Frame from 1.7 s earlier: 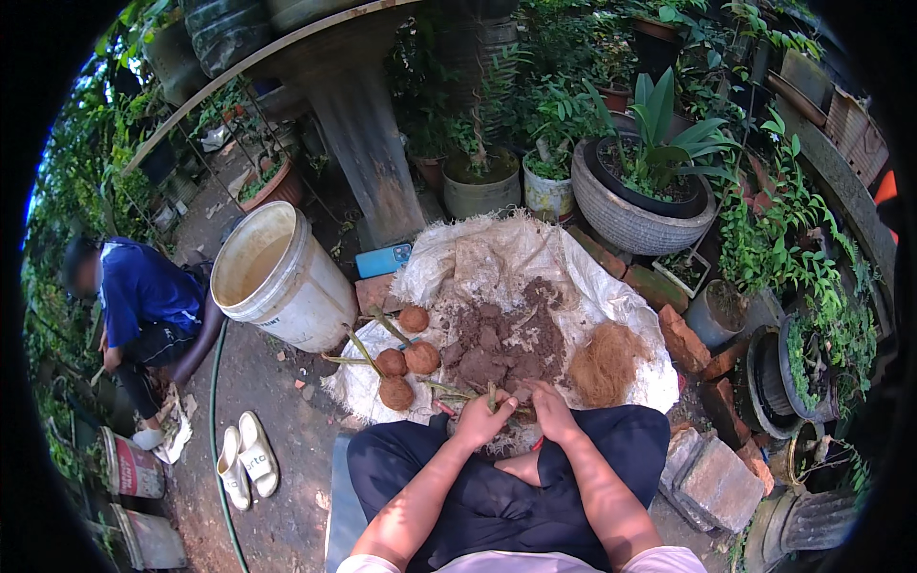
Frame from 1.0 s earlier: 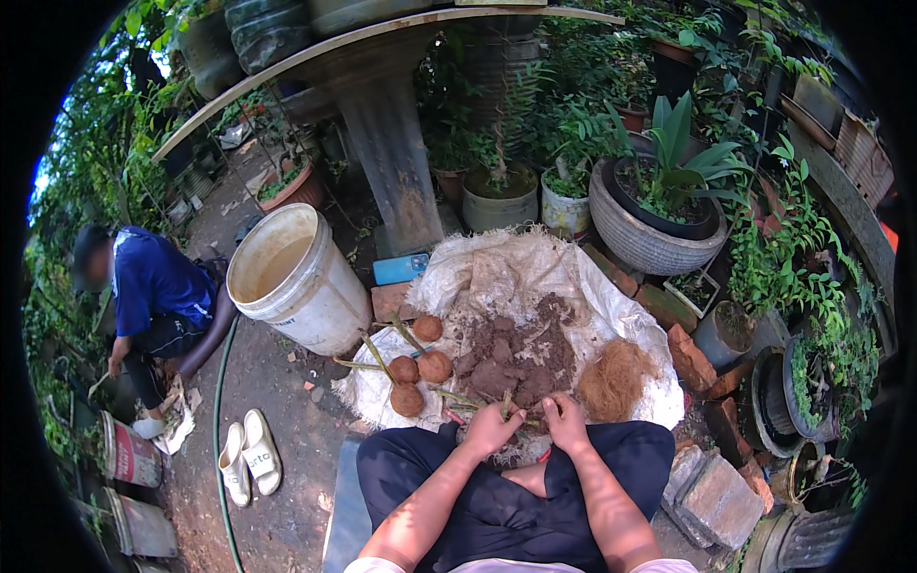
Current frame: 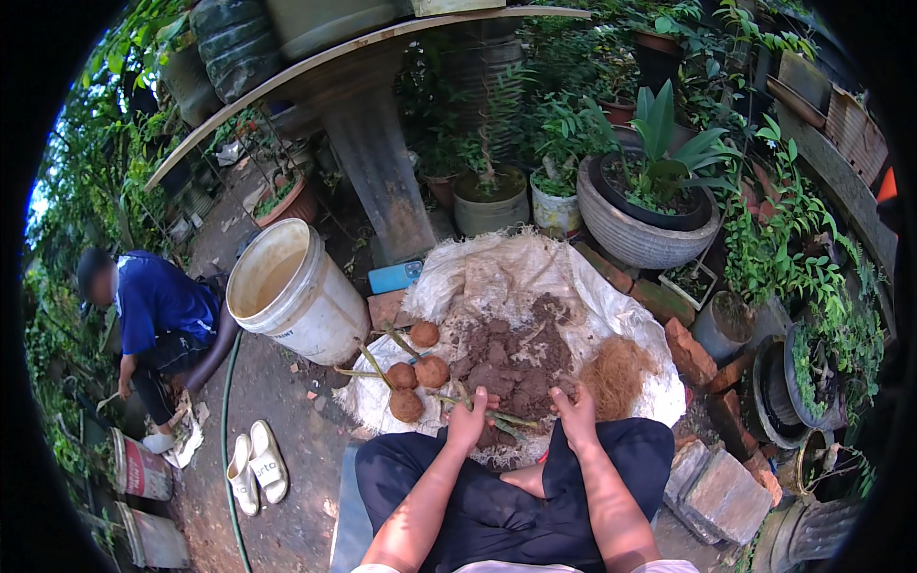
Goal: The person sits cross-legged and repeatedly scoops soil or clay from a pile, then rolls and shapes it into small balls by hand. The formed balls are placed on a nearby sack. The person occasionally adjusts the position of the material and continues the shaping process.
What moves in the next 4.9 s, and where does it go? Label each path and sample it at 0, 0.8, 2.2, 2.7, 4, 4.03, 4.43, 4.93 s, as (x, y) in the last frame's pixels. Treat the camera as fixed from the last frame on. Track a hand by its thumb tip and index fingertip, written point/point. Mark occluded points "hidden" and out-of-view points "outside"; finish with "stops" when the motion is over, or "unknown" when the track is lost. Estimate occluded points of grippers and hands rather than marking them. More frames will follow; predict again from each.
clay ball with green stem cutting: (474, 410) (489, 403) (490, 402) (496, 405) (507, 415) (507, 415) (505, 421) (512, 422)
left hand: (484, 389)/(492, 392) (472, 384)/(492, 386) (473, 385)/(495, 387) (491, 401)/(502, 390) (514, 421)/(504, 413) (514, 421)/(503, 413) (501, 413)/(508, 411) (507, 420)/(512, 418)
right hand: (556, 390)/(559, 380) (549, 396)/(546, 402) (500, 407)/(497, 388) (506, 410)/(523, 375) (527, 408)/(510, 395) (526, 408)/(510, 394) (515, 415)/(511, 398) (519, 413)/(511, 401)

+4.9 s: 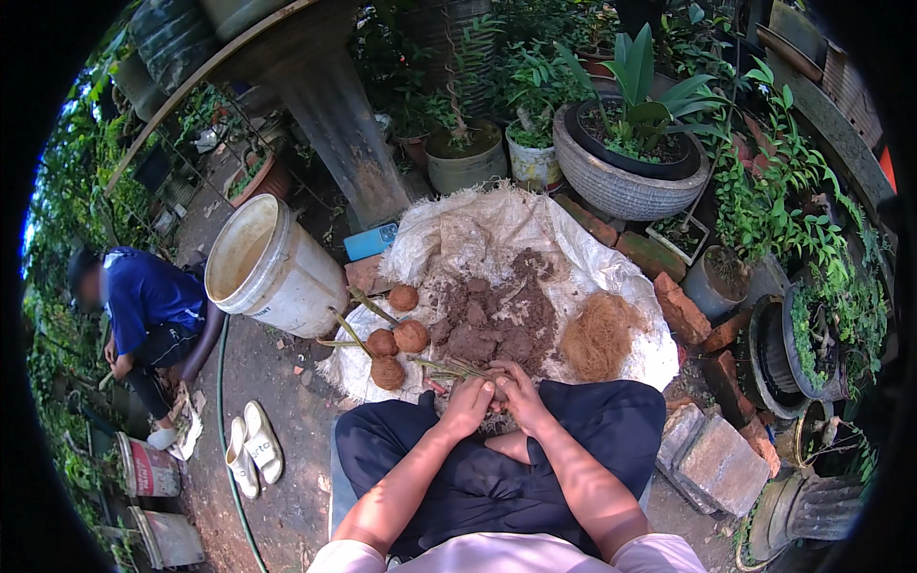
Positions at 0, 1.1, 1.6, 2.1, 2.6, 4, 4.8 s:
clay ball with green stem cutting: (494, 385) (516, 380) (535, 380) (536, 380) (547, 381) (517, 380) (491, 373)
left hand: (488, 384)/(495, 381) (464, 359)/(487, 356) (456, 360)/(449, 340) (477, 370)/(463, 343) (484, 372)/(473, 348) (527, 376)/(523, 379) (507, 360)/(500, 351)
right hand: (500, 376)/(492, 363) (518, 376)/(517, 366) (532, 366)/(527, 367) (533, 367)/(538, 356) (557, 358)/(549, 363) (515, 347)/(522, 329) (523, 371)/(530, 347)

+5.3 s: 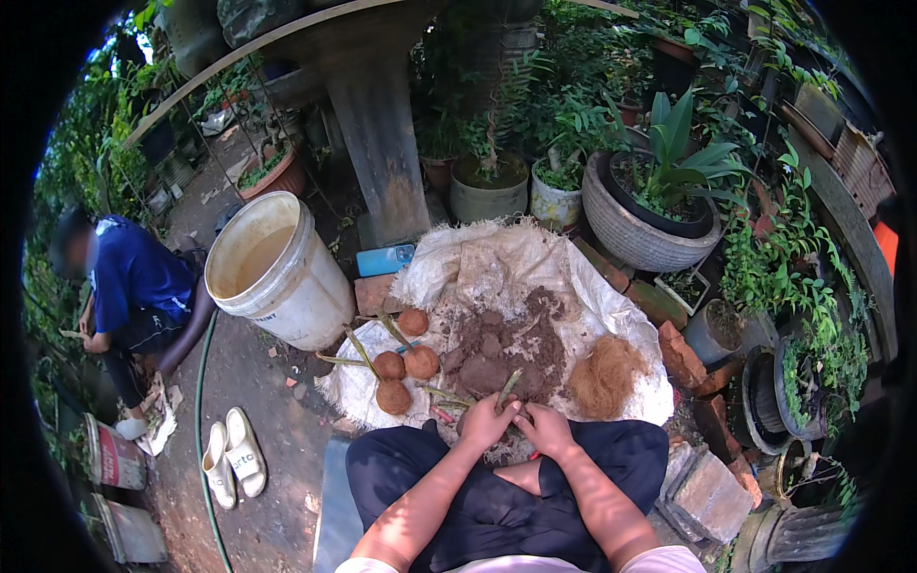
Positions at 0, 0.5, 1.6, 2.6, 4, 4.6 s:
clay ball with green stem cutting: (500, 413) (496, 415) (459, 409) (481, 409) (501, 411) (491, 405)
left hand: (518, 405)/(509, 405) (511, 405)/(504, 412) (475, 386)/(467, 401) (469, 387)/(486, 385) (499, 404)/(499, 389) (502, 398)/(498, 392)
right hand: (517, 418)/(527, 414) (509, 424)/(521, 422) (547, 380)/(538, 385) (518, 406)/(515, 408) (516, 403)/(503, 396) (525, 404)/(511, 386)

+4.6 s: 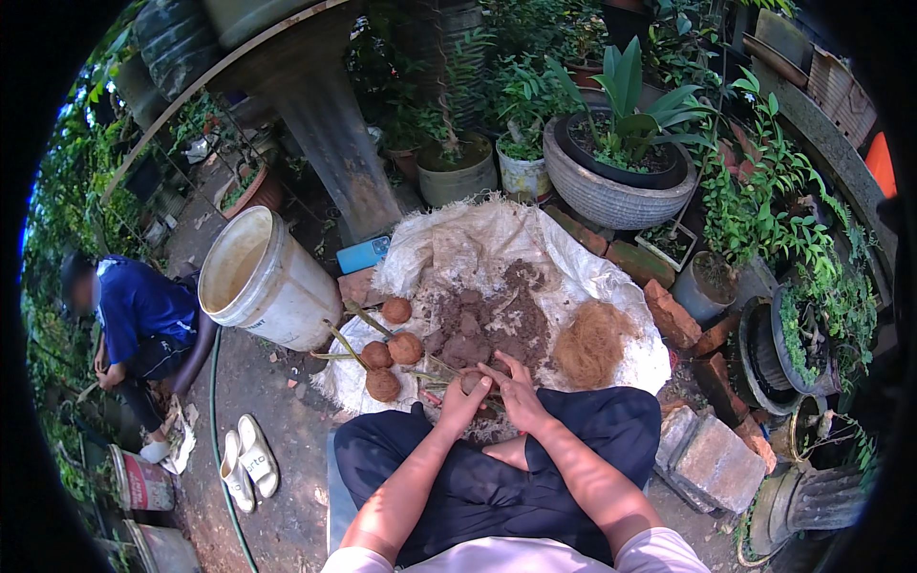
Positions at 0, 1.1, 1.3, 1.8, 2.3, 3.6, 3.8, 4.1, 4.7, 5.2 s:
clay ball with green stem cutting: (471, 382) (451, 365) (458, 371) (469, 380) (491, 388) (482, 406) (458, 405) (462, 387) (481, 398) (477, 384)
left hand: (482, 375)/(481, 370) (439, 351)/(446, 344) (446, 351)/(456, 356) (473, 365)/(469, 347) (504, 385)/(505, 377) (501, 393)/(501, 406) (472, 381)/(478, 396) (471, 365)/(476, 380) (463, 363)/(494, 377) (454, 357)/(483, 363)
right hand: (503, 378)/(490, 362) (499, 397)/(496, 377) (497, 393)/(494, 376) (504, 389)/(506, 381) (511, 380)/(518, 361) (518, 359)/(519, 377) (559, 335)/(553, 347) (527, 352)/(533, 340) (492, 382)/(493, 361) (515, 355)/(520, 351)

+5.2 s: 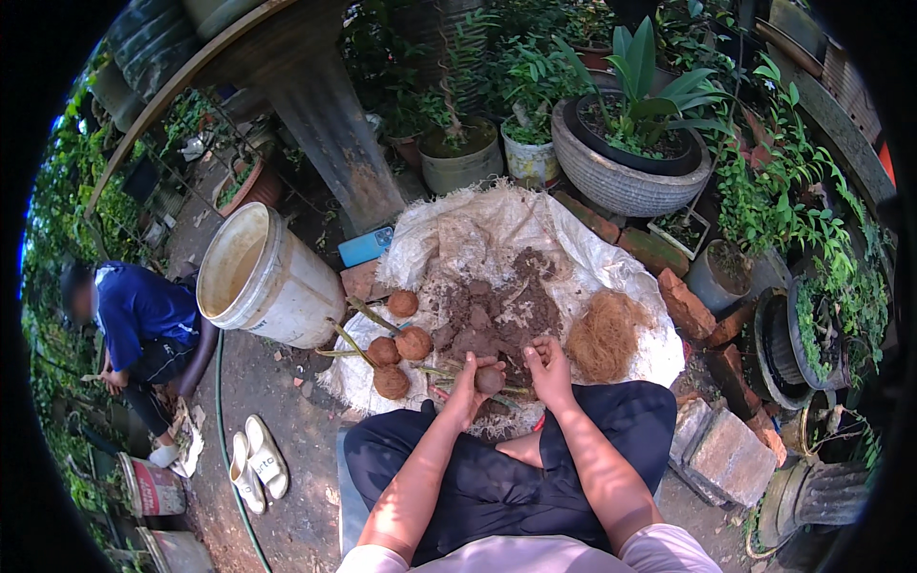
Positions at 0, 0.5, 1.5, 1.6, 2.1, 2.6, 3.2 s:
left hand: (464, 353)/(494, 357) (467, 353)/(487, 361) (469, 357)/(477, 355) (470, 355)/(477, 358) (470, 362)/(490, 362) (485, 371)/(488, 359) (493, 371)/(495, 349)
right hand: (528, 349)/(532, 344) (520, 354)/(521, 352) (509, 365)/(507, 354) (507, 369)/(504, 354) (498, 381)/(499, 354) (504, 377)/(500, 356) (502, 379)/(499, 362)

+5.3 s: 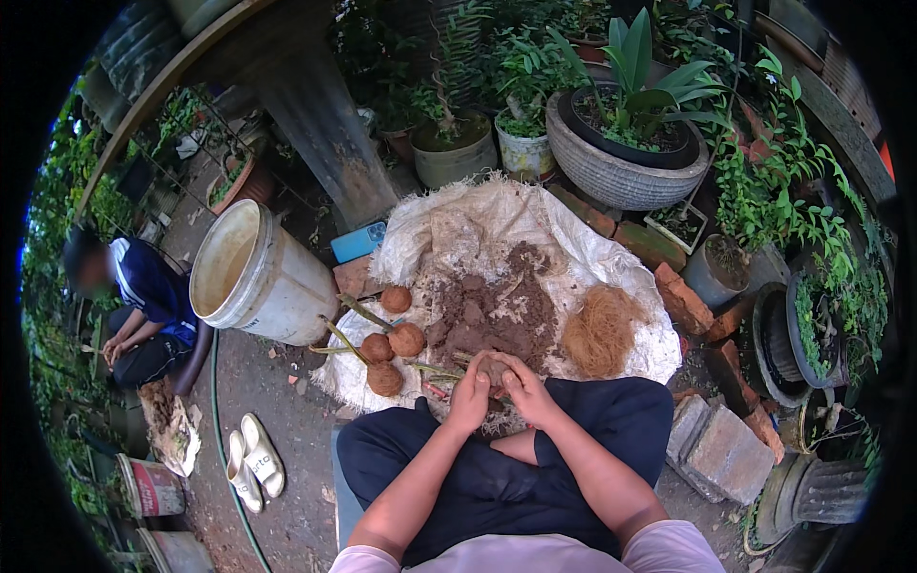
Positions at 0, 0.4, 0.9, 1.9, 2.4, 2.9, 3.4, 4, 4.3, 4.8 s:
clay ball with green stem cutting: (494, 372) (496, 368) (497, 374) (492, 377) (491, 376) (510, 359) (467, 376) (471, 386) stops
left hand: (486, 371)/(484, 350) (488, 369)/(495, 351) (489, 368)/(497, 358) (507, 387)/(483, 360) (489, 378)/(482, 353) (468, 365)/(472, 347) (457, 353)/(473, 364) (437, 359)/(480, 358) (434, 360)/(476, 372) (437, 359)/(477, 371)
right hand: (502, 373)/(491, 355) (505, 368)/(500, 348) (496, 387)/(503, 353) (506, 368)/(490, 360) (503, 370)/(490, 357) (500, 372)/(504, 343) (481, 395)/(481, 357) (476, 402)/(479, 367) (471, 407)/(472, 379) (474, 407)/(476, 383)

